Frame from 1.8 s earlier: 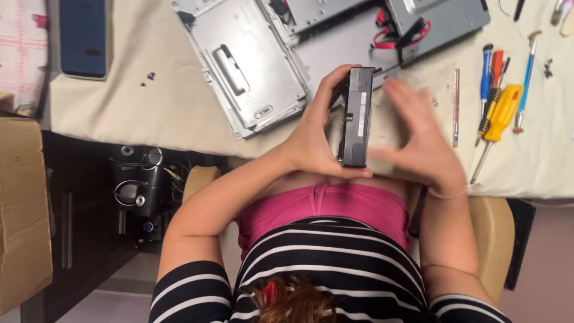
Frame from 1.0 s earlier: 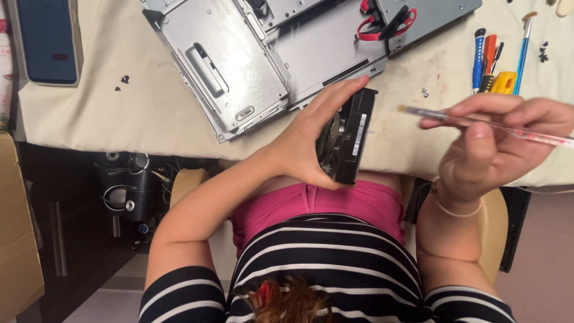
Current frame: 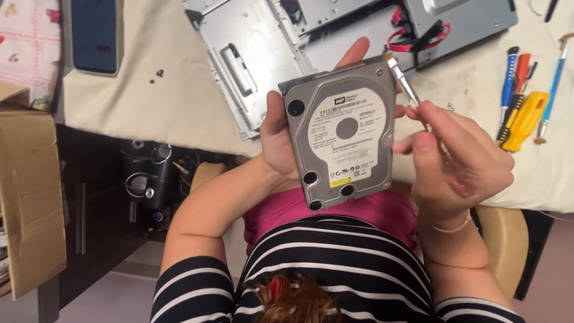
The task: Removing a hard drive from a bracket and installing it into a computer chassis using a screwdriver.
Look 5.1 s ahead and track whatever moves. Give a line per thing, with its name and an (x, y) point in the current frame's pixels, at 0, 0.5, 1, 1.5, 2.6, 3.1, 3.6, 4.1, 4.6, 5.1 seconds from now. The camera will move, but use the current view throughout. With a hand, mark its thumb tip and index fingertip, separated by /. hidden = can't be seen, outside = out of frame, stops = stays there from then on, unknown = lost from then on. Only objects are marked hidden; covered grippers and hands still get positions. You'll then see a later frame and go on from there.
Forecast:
3.5-inch hard drive: (341, 133) (265, 73) (202, 56) (124, 43) (169, 39) (128, 67) (173, 9) (149, 22) (156, 36) (195, 37)
small brush with clear pink-speckled handle: (429, 127) (297, 179) (147, 180) (206, 152) (180, 153) (205, 66) (276, 20) (246, 38) (267, 92) (323, 54)
left hand: (273, 98)/(366, 44) (177, 53)/(253, 11) (87, 47)/outside outside (60, 58)/(105, 3) (3, 47)/outside (85, 66)/outside (76, 75)/outside (77, 99)/outside (113, 93)/(176, 10)
right hand: (427, 127)/(425, 106) (328, 153)/(312, 142) (220, 138)/(204, 128) (269, 122)/(253, 116) (239, 133)/(226, 124) (236, 99)/(244, 80) (283, 14)/outside (399, 54)/outside (281, 64)/(289, 42) (327, 32)/(344, 25)

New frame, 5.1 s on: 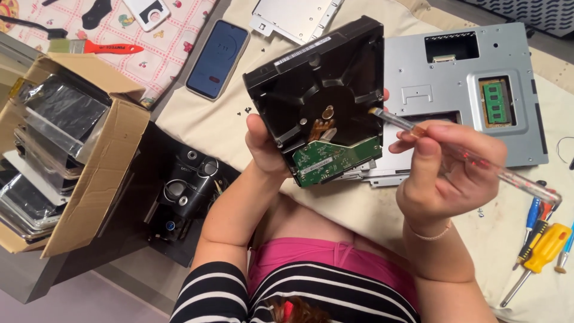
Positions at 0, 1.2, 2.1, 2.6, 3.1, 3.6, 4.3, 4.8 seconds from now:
3.5-inch hard drive: (323, 103) (324, 104) (306, 158) (316, 145) (307, 117) (303, 110) (310, 109) (338, 111)
small brush with clear pink-speckled handle: (462, 153) (458, 152) (461, 202) (466, 195) (438, 179) (434, 179) (457, 163) (416, 179)
left hand: (251, 121)/(316, 83) (265, 115)/(331, 87) (265, 146)/(305, 103) (260, 147)/(305, 97) (247, 161)/(297, 105) (245, 162)/(294, 101) (231, 130)/(297, 94) (277, 105)/(349, 111)
right hand: (428, 132)/(441, 132) (434, 142)/(426, 116) (421, 175)/(420, 162) (420, 166)/(417, 156) (408, 155)/(397, 141) (397, 153)/(384, 145) (420, 142)/(406, 146) (384, 158)/(374, 144)

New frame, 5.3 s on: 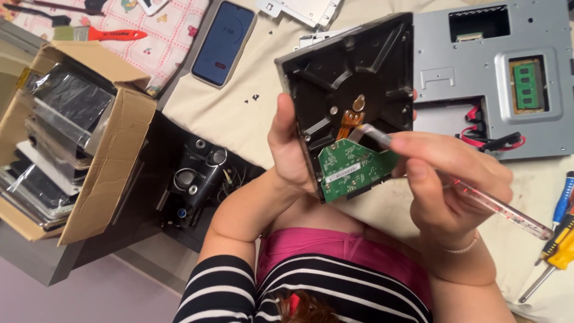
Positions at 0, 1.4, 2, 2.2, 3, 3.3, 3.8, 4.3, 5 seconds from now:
3.5-inch hard drive: (350, 106) (367, 101) (365, 105) (368, 104) (350, 100) (349, 101) (348, 103) (359, 109) (324, 96)
small brush with clear pink-speckled handle: (450, 180) (433, 205) (460, 206) (446, 207) (408, 217) (405, 221) (409, 218) (430, 204) (414, 205)
left hand: (280, 97)/(369, 97) (343, 135)/(374, 97) (326, 134)/(370, 101) (333, 139)/(371, 97) (314, 110)/(361, 110) (314, 100)/(365, 104) (329, 82)/(374, 106) (343, 83)/(375, 118) (263, 76)/(329, 57)
right hand: (417, 154)/(401, 143) (396, 189)/(373, 170) (420, 184)/(397, 169) (406, 179)/(387, 165) (376, 194)/(364, 178) (370, 191)/(358, 182) (370, 194)/(360, 181) (381, 180)/(369, 177) (372, 184)/(358, 179)

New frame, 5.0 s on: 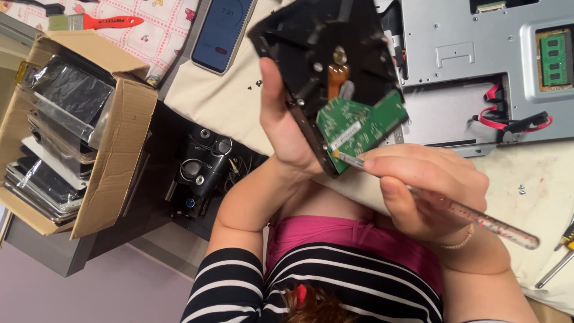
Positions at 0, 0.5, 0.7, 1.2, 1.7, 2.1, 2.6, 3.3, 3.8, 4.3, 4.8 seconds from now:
3.5-inch hard drive: (332, 81) (311, 78) (309, 80) (303, 83) (300, 82) (298, 77) (289, 70) (294, 63) (281, 67) (279, 73) (334, 73)
small brush with clear pink-speckled handle: (432, 197) (426, 181) (409, 183) (406, 183) (399, 181) (396, 185) (411, 170) (453, 157) (459, 188) (492, 169) (449, 158)
left hand: (265, 61)/(337, 37) (231, 54)/(290, 26) (232, 60)/(295, 33) (230, 61)/(288, 35) (230, 57)/(285, 36) (232, 54)/(285, 34) (226, 51)/(284, 19) (201, 61)/(260, 9) (188, 88)/(258, 33) (186, 110)/(251, 60) (257, 99)/(360, 47)
right hand: (385, 175)/(370, 170) (393, 159)/(379, 148) (380, 161)/(364, 149) (374, 157)/(360, 147) (371, 154)/(356, 145) (369, 161)/(355, 149) (373, 159)/(354, 153) (419, 137)/(405, 120) (420, 167)/(401, 153) (449, 145)/(458, 139) (448, 155)/(420, 132)

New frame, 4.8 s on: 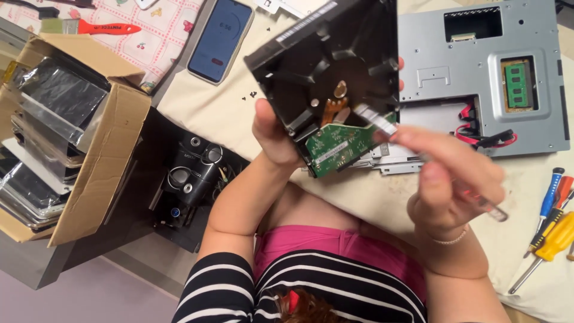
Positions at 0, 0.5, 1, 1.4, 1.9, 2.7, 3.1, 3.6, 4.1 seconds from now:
3.5-inch hard drive: (330, 85) (376, 95) (385, 99) (379, 110) (384, 119) (393, 113) (404, 128) (401, 144) (402, 150)
small brush with clear pink-speckled handle: (432, 163) (440, 169) (496, 167) (514, 144) (486, 158) (493, 179) (492, 222) (495, 232) (505, 204)
left hand: (258, 106)/(354, 63) (326, 132)/(382, 90) (331, 148)/(389, 95) (322, 116)/(374, 102) (328, 98)/(387, 102) (358, 146)/(402, 114) (350, 198)/(416, 91) (349, 210)/(413, 92) (367, 215)/(422, 94)
right hand: (431, 161)/(407, 140) (445, 177)/(421, 148) (499, 165)/(477, 141) (525, 135)/(504, 107) (489, 155)/(460, 131) (510, 180)/(482, 152) (507, 243)/(482, 201) (517, 253)/(477, 217) (498, 204)/(458, 212)

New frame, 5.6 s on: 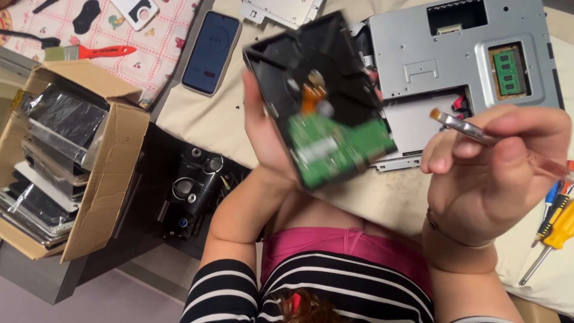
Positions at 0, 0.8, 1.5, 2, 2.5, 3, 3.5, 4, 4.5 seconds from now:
3.5-inch hard drive: (317, 100) (297, 89) (296, 70) (322, 77) (333, 108) (327, 119) (330, 112) (332, 104) (330, 93)
small brush with clear pink-speckled handle: (507, 147) (367, 154) (447, 76) (378, 85) (373, 138) (360, 153) (346, 142) (345, 142) (348, 123)
left hand: (246, 71)/(320, 53) (229, 75)/(287, 56) (246, 30)/(296, 27) (273, 54)/(314, 47) (313, 119)/(314, 100) (306, 122)/(290, 76) (316, 126)/(300, 77) (315, 118)/(300, 80) (316, 120)/(300, 80)
right hand: (508, 139)/(498, 132) (354, 145)/(344, 132) (435, 67)/(428, 44) (340, 136)/(353, 67) (359, 147)/(344, 128) (345, 155)/(331, 145) (334, 138)/(323, 135) (340, 142)/(324, 134) (329, 144)/(324, 117)

